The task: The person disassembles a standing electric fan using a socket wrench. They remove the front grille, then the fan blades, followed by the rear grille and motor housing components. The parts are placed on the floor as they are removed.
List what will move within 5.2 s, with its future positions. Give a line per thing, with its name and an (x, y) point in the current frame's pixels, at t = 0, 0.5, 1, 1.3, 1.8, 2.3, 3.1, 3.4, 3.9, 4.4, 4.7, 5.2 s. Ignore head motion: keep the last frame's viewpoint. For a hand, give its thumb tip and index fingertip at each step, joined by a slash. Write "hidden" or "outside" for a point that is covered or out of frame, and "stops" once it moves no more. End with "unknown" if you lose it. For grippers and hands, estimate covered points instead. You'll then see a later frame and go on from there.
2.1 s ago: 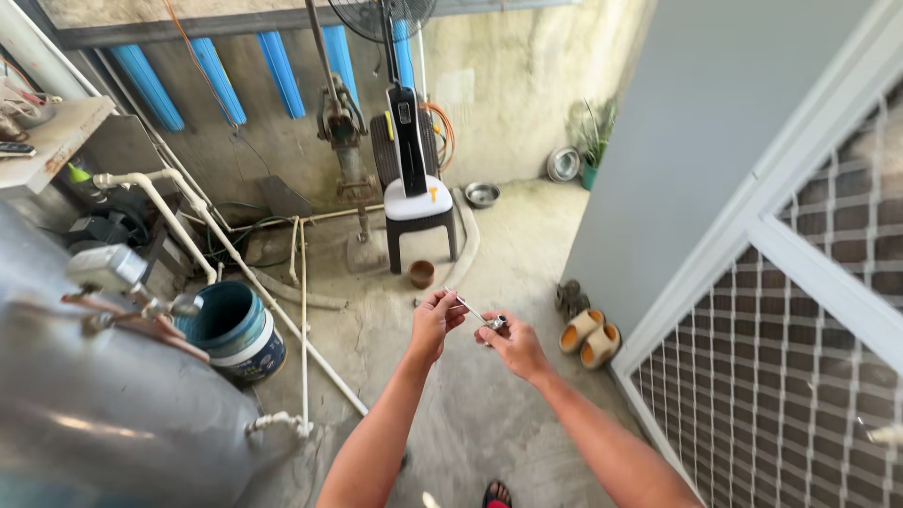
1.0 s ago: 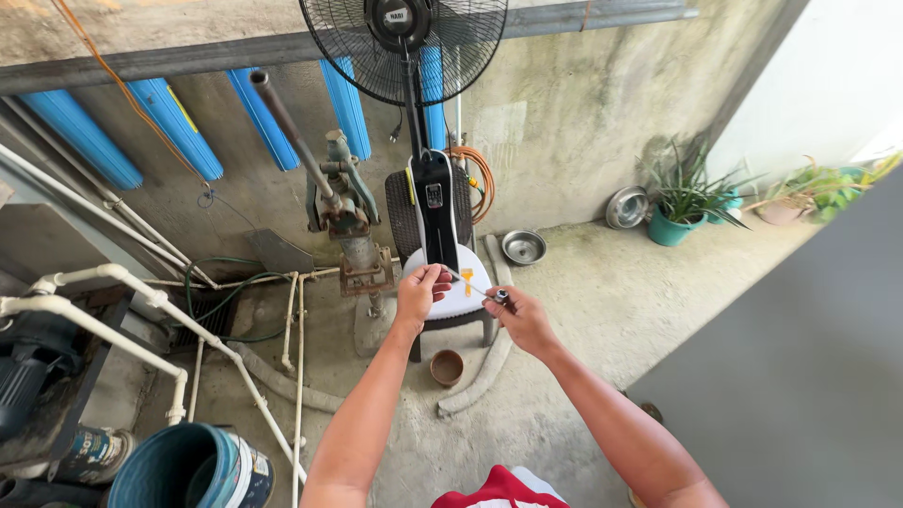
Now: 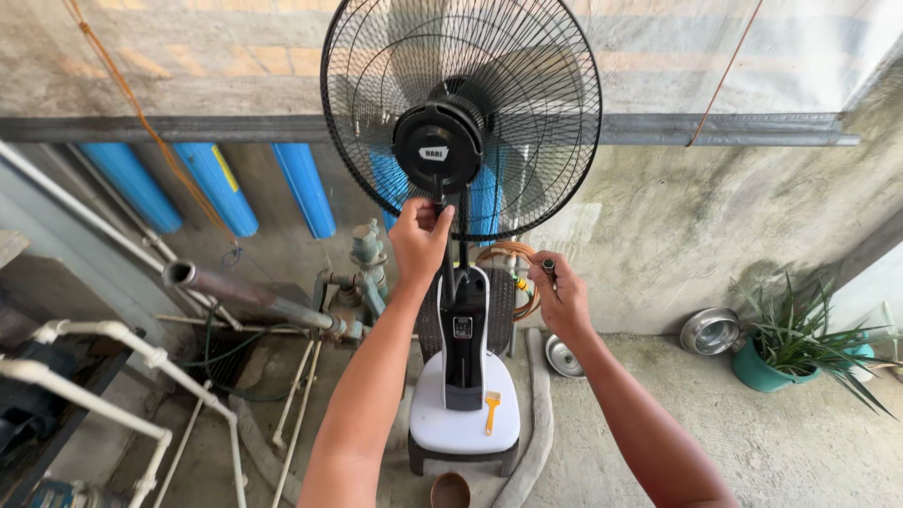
metal T-handle socket wrench: (545, 264) (558, 192) (596, 42) outside outside outside outside outside outside outside outside outside
black and white standing fan: (449, 155) (466, 152) stops
left hand: (451, 209)/(434, 204) (442, 201)/(417, 187) (426, 27)/outside outside outside outside outside outside outside outside stops
right hand: (534, 268)/(536, 260) (548, 189)/(549, 180) (569, 39)/(578, 34) outside outside outside outside outside outside outside outside outside

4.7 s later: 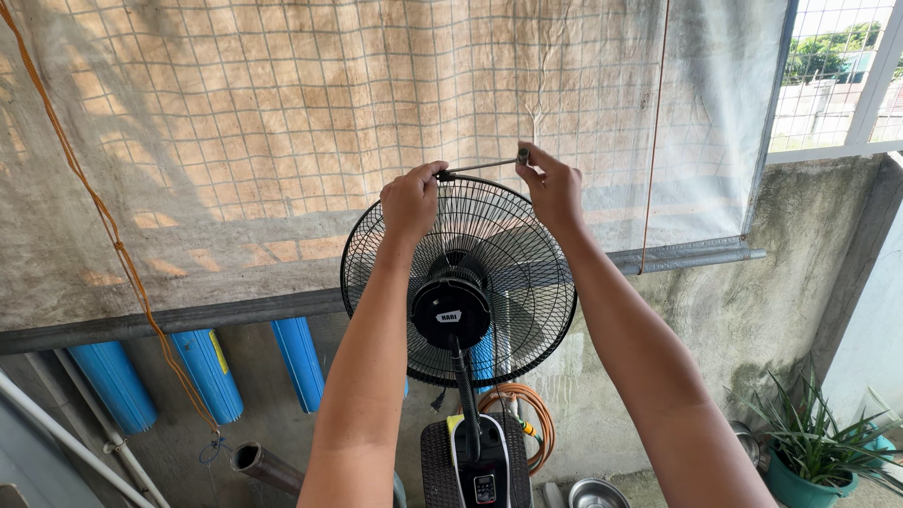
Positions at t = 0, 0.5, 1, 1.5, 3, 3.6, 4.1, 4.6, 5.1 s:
left hand: (432, 176)/(444, 168) (436, 178)/(445, 165) (377, 220)/(358, 215) (382, 272)/(338, 266) (397, 276)/(340, 268) stops
right hand: (519, 167)/(522, 141) (527, 159)/(522, 151) (517, 177)/(526, 142) (522, 160)/(520, 149) (523, 173)/(522, 166) (522, 181)/(542, 150) (521, 170)/(522, 159) (517, 179)/(522, 153) (521, 177)/(520, 169)

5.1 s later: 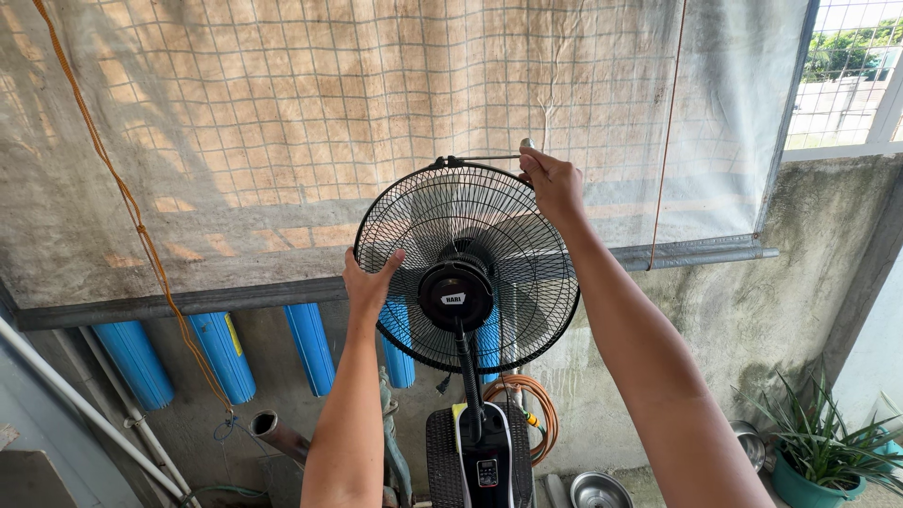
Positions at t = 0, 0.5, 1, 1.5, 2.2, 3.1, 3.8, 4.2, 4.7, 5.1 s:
left hand: (401, 255)/(348, 249) (401, 255)/(348, 248) (400, 256)/(347, 249) (400, 257)/(346, 250) (397, 260)/(341, 253) (399, 209)/(358, 193) (436, 168)/(441, 162) (436, 168)/(441, 163) (437, 172)/(427, 155) (369, 261)/(345, 260)
right hand: (522, 159)/(522, 152) (525, 164)/(533, 138) (523, 145)/(527, 136) (520, 160)/(523, 133) (523, 153)/(509, 149) (514, 156)/(521, 128) (519, 159)/(522, 143) (517, 164)/(519, 141) (519, 161)/(526, 149) (519, 159)/(527, 131)

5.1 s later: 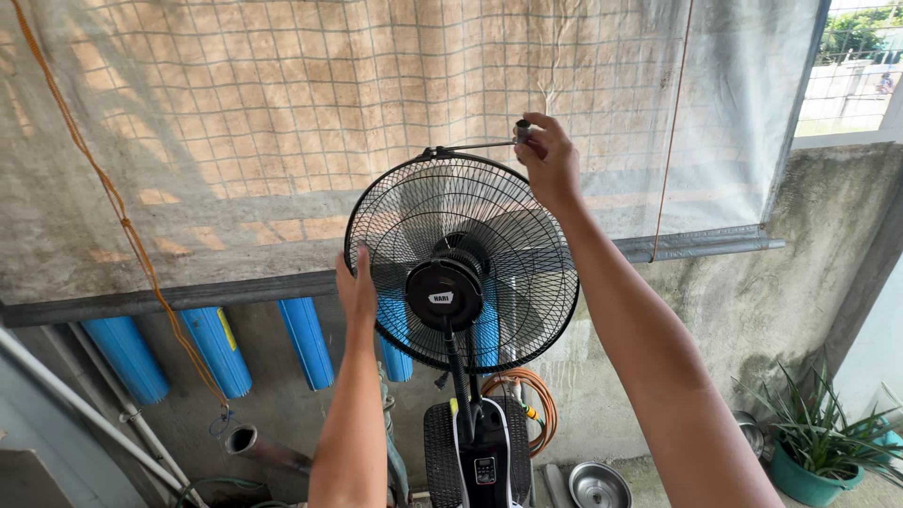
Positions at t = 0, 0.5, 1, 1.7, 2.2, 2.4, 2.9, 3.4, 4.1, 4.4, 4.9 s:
metal T-handle socket wrench: (495, 144) (494, 151) (494, 149) (469, 139) (470, 138) (472, 139) (504, 141) (577, 182) (601, 235) (579, 234) (565, 237)
black and white standing fan: (451, 286) (452, 286) (454, 286) (452, 284) (465, 284) (465, 286) (465, 287) (469, 290) (458, 290) (455, 288) (451, 285)
left hand: (363, 251)/(339, 250) (374, 278)/(347, 286) (372, 281)/(347, 290) (442, 316)/(383, 296) (506, 302)/(473, 258) (507, 300)/(473, 257) (505, 306)/(483, 262) (491, 323)/(456, 270) (562, 279)/(556, 259) (551, 213)/(535, 179) (545, 218)/(537, 185)
right hand: (517, 145)/(525, 116) (520, 136)/(507, 120) (509, 153)/(512, 107) (453, 151)/(455, 133) (457, 148)/(462, 146) (468, 146)/(464, 147) (495, 147)/(496, 148) (560, 182)/(558, 183) (622, 246)/(631, 235) (600, 241)/(607, 228) (580, 239)/(581, 229)

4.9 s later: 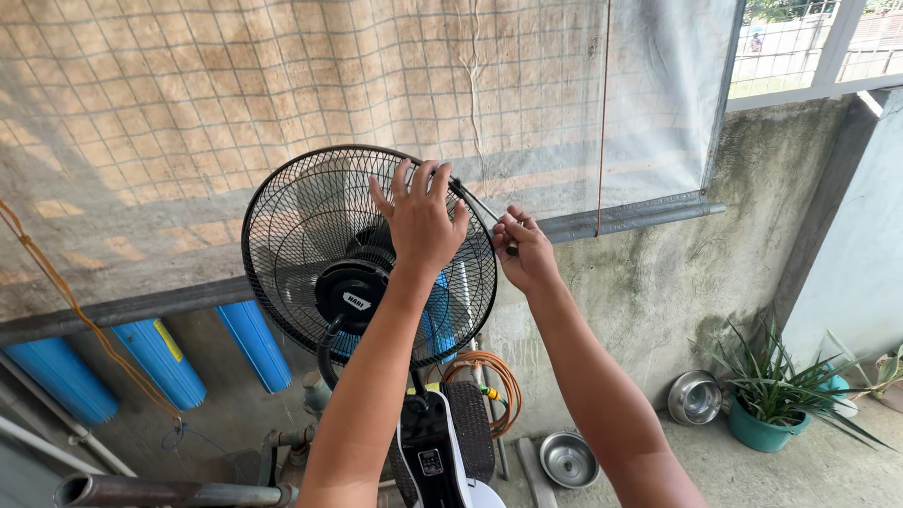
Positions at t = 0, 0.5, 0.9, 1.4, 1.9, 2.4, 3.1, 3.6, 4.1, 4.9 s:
metal T-handle socket wrench: (494, 219) (490, 233) (486, 231) (493, 241) (490, 242) (487, 241) (490, 244) (491, 241) (492, 236) (495, 230)
left hand: (459, 202)/(446, 168) (466, 207)/(443, 177) (468, 233)/(476, 213) (464, 230)/(480, 219) (473, 234)/(484, 222) (474, 232)/(483, 217) (476, 235)/(485, 215) (479, 229)/(487, 210) stops
right hand: (508, 220)/(510, 208) (494, 246)/(499, 216) (492, 250)/(493, 231) (510, 242)/(494, 228) (521, 241)/(509, 225) (501, 252)/(505, 228) (490, 257)/(492, 227) (499, 250)/(492, 234) (500, 240)/(495, 217) (502, 239)/(502, 214)

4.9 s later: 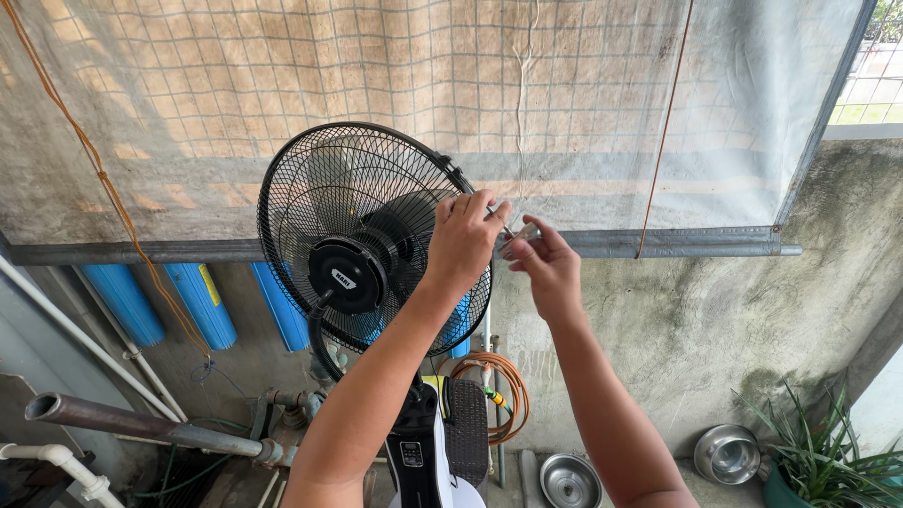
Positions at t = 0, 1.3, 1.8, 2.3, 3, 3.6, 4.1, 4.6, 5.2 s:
metal T-handle socket wrench: (511, 234) (434, 280) (342, 286) (358, 302) (360, 298) (365, 308) (276, 332) (298, 334) (311, 325)
black and white standing fan: (361, 267) (369, 269) (367, 270) (371, 267) (375, 268) (378, 271) (400, 267) (396, 268) (399, 261)
left hand: (492, 224)/(506, 205) (419, 255)/(420, 258) (390, 311)/(306, 253) (396, 298)/(313, 253) (401, 293)/(313, 265) (405, 302)/(319, 274) (300, 316)/(294, 313) (334, 321)/(316, 307) (349, 310)/(321, 302)
right hand: (517, 245)/(524, 219) (511, 228)/(510, 204) (467, 194)/(461, 167) (484, 216)/(487, 197) (500, 300)/(513, 283) (514, 307)/(530, 280) (527, 281)/(534, 261) (527, 286)/(528, 268) (525, 273)/(532, 266)

